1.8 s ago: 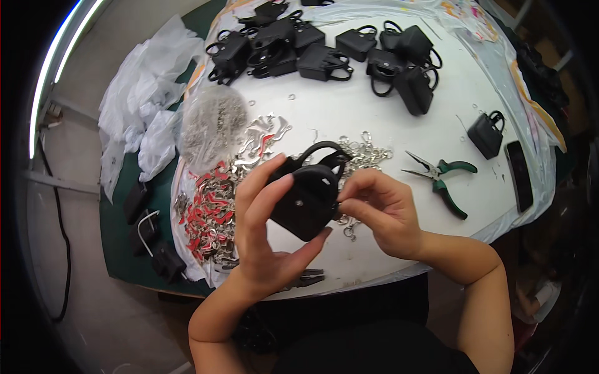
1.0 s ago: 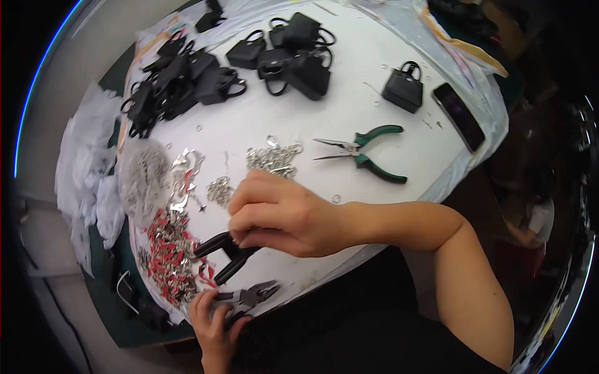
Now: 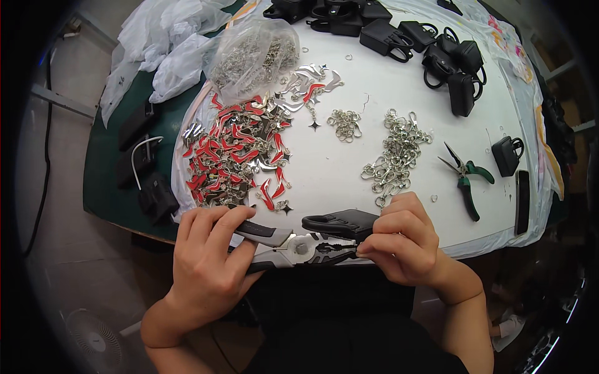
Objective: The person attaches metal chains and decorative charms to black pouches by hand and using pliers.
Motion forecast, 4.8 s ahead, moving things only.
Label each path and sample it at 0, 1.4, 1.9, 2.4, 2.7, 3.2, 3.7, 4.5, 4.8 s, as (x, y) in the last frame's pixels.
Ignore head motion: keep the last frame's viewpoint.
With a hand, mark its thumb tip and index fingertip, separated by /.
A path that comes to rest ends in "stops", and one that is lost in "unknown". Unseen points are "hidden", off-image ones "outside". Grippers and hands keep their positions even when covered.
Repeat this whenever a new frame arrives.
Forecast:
black mini handbag pouch: (342, 227) (323, 222) (321, 224) (321, 219) (325, 217) (356, 230) (332, 213) stops
gray-handled combination pliers: (292, 248) (273, 238) (273, 239) (268, 241) (271, 237) (277, 253) (278, 252) stops
green-handled needle-nose pliers: (463, 171) (404, 240) (408, 238) (405, 242) (408, 237) (429, 238) (470, 165) (470, 160) (470, 160)
left hand: (253, 267)/(242, 247) (233, 253)/(236, 213) (234, 257)/(237, 214) (226, 250)/(226, 207) (229, 248)/(230, 206) (275, 272)/(257, 239) (306, 228)/(318, 190) (317, 142)/(318, 119) (313, 144)/(309, 129)
right hand: (355, 252)/(367, 244) (410, 260)/(425, 205) (414, 257)/(431, 200) (408, 272)/(417, 220) (411, 265)/(420, 211) (433, 263)/(445, 213) (464, 190)/(475, 165) (341, 90)/(336, 87) (361, 70)/(360, 64)

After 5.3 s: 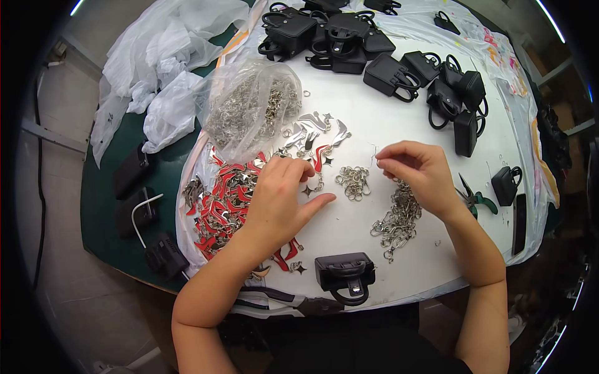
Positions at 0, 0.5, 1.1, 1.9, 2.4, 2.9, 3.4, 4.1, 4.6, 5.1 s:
black mini handbag pouch: (344, 272) (344, 272) (344, 272) (344, 272) (344, 272) (350, 281) (358, 279) (344, 283) (352, 283) (351, 283)
red high-heel charm with star: (320, 155) (346, 217) (341, 226) (328, 224) (382, 215) (380, 263) hidden hidden hidden hidden
small metal jump ring: (376, 158) (362, 208) (350, 225) (364, 210) (412, 214) hidden hidden (349, 265) (354, 263) hidden
left hand: (319, 197)/(313, 174) (327, 198)/(326, 195) (340, 228)/(342, 219) (345, 233)/(339, 223) (332, 230)/(331, 225) (349, 316)/(344, 290) (342, 272)/(343, 255) (348, 274)/(343, 258) (355, 276)/(348, 260) (354, 280)/(351, 262)
right hand: (383, 165)/(378, 159) (372, 210)/(367, 204) (357, 226)/(351, 219) (371, 210)/(368, 201) (415, 217)/(414, 209) (375, 281)/(367, 278) (383, 305)/(386, 299) (358, 271)/(354, 262) (355, 268)/(357, 260) (355, 273)/(360, 263)

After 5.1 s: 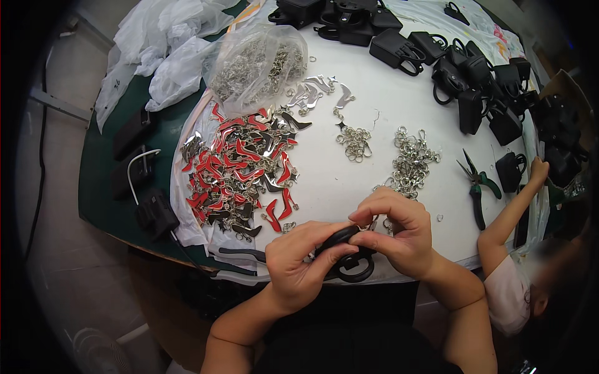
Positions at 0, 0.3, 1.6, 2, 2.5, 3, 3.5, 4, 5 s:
black mini handbag pouch: (346, 251) (343, 254) (342, 229) (341, 228) (358, 237) (363, 249) (359, 252) stops
gray-handled combination pliers: (245, 264) (245, 264) (245, 264) (245, 264) (245, 264) (266, 258) (298, 275) (303, 277) (316, 283)
small metal jump ring: hidden hidden (361, 237) (363, 241) (371, 260) (376, 277) (373, 280) (366, 279) (371, 286)
left hand: (350, 245)/(347, 223) (347, 243)/(345, 224) (334, 252)/(352, 231) (333, 251)/(350, 229) (297, 287)/(286, 270) (262, 273)/(242, 266) (270, 297)/(263, 278) (263, 299)/(254, 276) (264, 301)/(266, 280)
right hand: (351, 238)/(357, 225) (357, 242)/(354, 228) (364, 246)/(367, 236) (366, 245)/(374, 237) (377, 264)/(381, 255) (384, 282)/(389, 271) (381, 283)/(383, 270) (376, 284)/(377, 272) (375, 288)/(381, 278)

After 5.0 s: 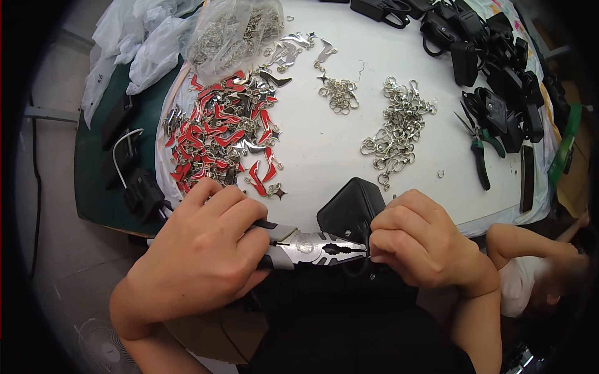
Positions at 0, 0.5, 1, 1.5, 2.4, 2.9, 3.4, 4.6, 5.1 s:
black mini handbag pouch: (350, 215) (342, 201) (329, 205) (323, 208) (321, 201) (342, 206) (337, 245) (298, 279) (188, 299)
gray-handled combination pliers: (301, 248) (277, 231) (261, 233) (252, 237) (261, 237) (259, 226) (320, 226) stops
green-handled needle-nose pliers: (476, 136) (476, 136) (438, 225) (408, 246) (407, 248) (433, 242) (429, 250) (452, 199) (452, 199)
red high-heel charm with star: hidden (379, 210) (371, 218) (365, 216) (368, 208) (390, 208) (381, 224) (327, 236) hidden
small metal jump ring: (367, 251) (347, 239) (335, 248) (328, 248) (338, 242) (355, 240) (364, 268) hidden hidden
left hand: (251, 273)/(249, 248) (235, 247)/(234, 211) (233, 248)/(228, 207) (231, 246)/(224, 212) (231, 242)/(222, 199) (253, 240)/(235, 204) (343, 270)/(345, 198) (298, 345)/(305, 230) (190, 321)/(179, 291)
right hand: (373, 253)/(377, 240) (476, 161)/(492, 141) (436, 254)/(452, 196) (413, 271)/(430, 214) (402, 284)/(423, 225) (420, 267)/(450, 210) (421, 273)/(437, 221) (357, 249)/(337, 224) (402, 133)/(399, 117)

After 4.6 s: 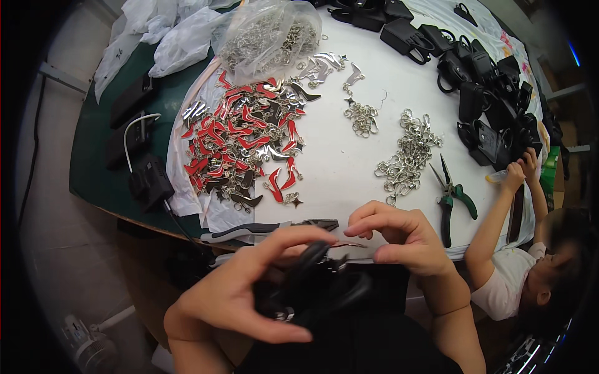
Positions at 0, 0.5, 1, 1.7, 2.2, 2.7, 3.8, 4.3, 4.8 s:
black mini handbag pouch: (314, 285) (172, 297) hidden hidden hidden hidden hidden hidden hidden
small bunch of metal rings and clasps: (361, 119) (361, 119) (361, 119) (361, 119) (350, 147) (340, 139) stops
left hand: (309, 349)/(323, 239) (173, 320)/(164, 288) (269, 269)/(276, 232) (342, 228)/(357, 198) (333, 194)/(355, 164) (250, 30)/(254, 28) (261, 26)/(262, 19) (251, 33)/(256, 26) (291, 323)/(299, 316)
right hand: (367, 261)/(350, 237) (412, 161)/(412, 146) (392, 151)/(399, 153) (410, 157)/(414, 142) (394, 174)/(387, 158) (407, 161)/(409, 151) (404, 161)/(407, 153) (403, 162)/(406, 152) (394, 164)/(394, 154)

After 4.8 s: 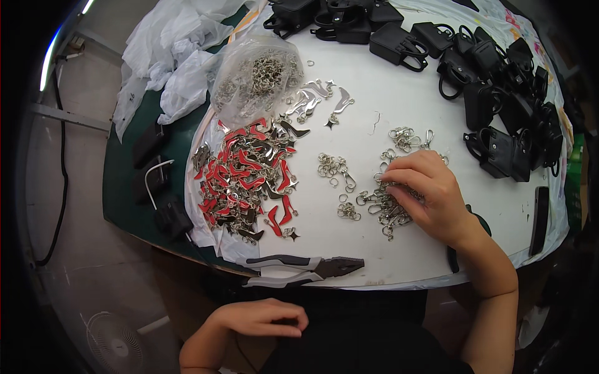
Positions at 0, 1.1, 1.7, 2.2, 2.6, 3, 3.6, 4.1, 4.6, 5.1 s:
silver high-heel charm with star: (342, 100) (342, 100) (342, 100) (342, 100) (342, 100) (338, 99) (332, 98) (331, 148) (336, 159) (337, 166)
small metal jump ring: hidden hidden (345, 145) (403, 159) (407, 178) (410, 183) (396, 192) (361, 186) (354, 194) (361, 199)
left hand: (296, 336)/(306, 330) (379, 227)/(377, 217) (384, 238)/(382, 226) (305, 341)/(336, 312) (334, 119)/(333, 108) (358, 109)/(356, 99) (332, 121)/(328, 118) (331, 155)/(336, 155) (336, 168)/(346, 165) (336, 180)/(342, 175)
right hand: (393, 189)/(392, 179) (334, 160)/(334, 156) (352, 145)/(341, 141) (410, 168)/(402, 156) (412, 182)/(407, 173) (413, 185)/(410, 178) (399, 197)/(396, 187) (366, 192)/(362, 183) (360, 200)/(358, 193) (366, 203)/(365, 196)

